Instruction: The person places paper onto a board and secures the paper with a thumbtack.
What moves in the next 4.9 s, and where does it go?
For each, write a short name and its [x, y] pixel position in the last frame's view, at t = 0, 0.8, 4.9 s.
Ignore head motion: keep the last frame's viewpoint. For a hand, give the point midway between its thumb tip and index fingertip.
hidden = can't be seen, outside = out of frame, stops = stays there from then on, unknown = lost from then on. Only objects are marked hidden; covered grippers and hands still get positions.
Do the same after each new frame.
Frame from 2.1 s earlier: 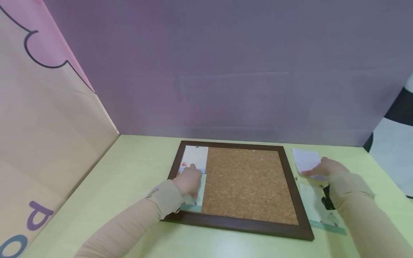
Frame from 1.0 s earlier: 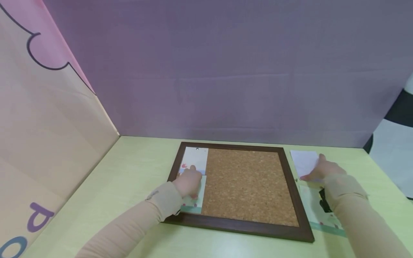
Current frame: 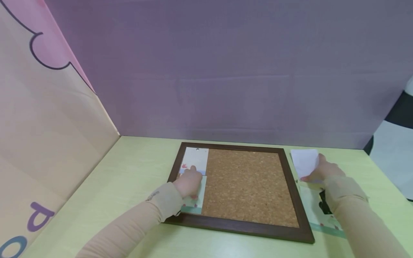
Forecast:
pale lavender paper sheet: [305, 163] [305, 164] [285, 156]
right hand: [312, 167] [310, 169] [297, 163]

